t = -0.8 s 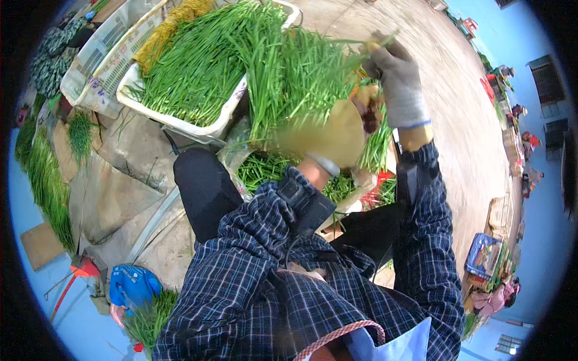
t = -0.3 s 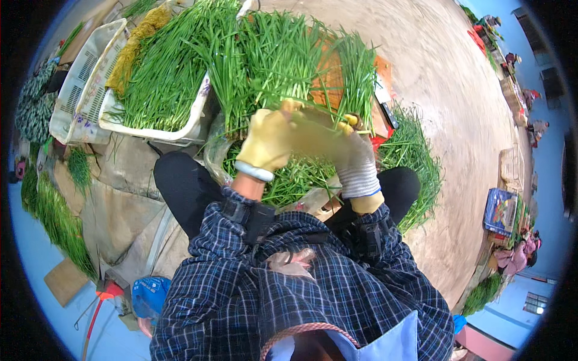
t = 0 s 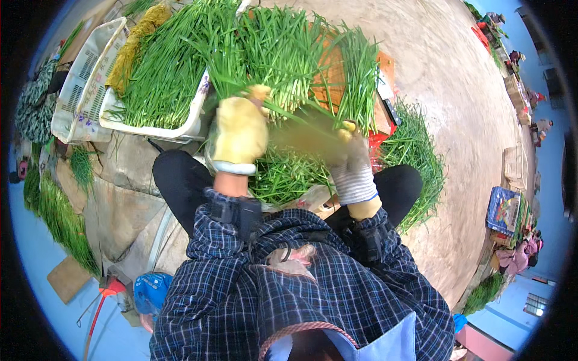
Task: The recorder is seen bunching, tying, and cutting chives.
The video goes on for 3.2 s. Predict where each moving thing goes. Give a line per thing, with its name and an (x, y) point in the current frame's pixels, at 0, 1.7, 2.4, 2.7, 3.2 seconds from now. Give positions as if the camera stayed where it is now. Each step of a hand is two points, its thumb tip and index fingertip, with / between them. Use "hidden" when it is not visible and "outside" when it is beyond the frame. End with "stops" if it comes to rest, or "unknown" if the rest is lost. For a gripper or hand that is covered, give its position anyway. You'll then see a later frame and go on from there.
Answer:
large loose bunch of chives: (284, 60) (287, 49) (306, 64) (297, 66) (300, 70)
left hand: (263, 91)/(262, 98) (303, 54)/(303, 53) (302, 82)/(293, 80) (291, 70)/(292, 69) (279, 73)/(280, 72)
right hand: (345, 132)/(346, 122) (333, 69)/(345, 71) (319, 74)/(341, 67) (334, 70)/(340, 72) (387, 29)/(385, 25)

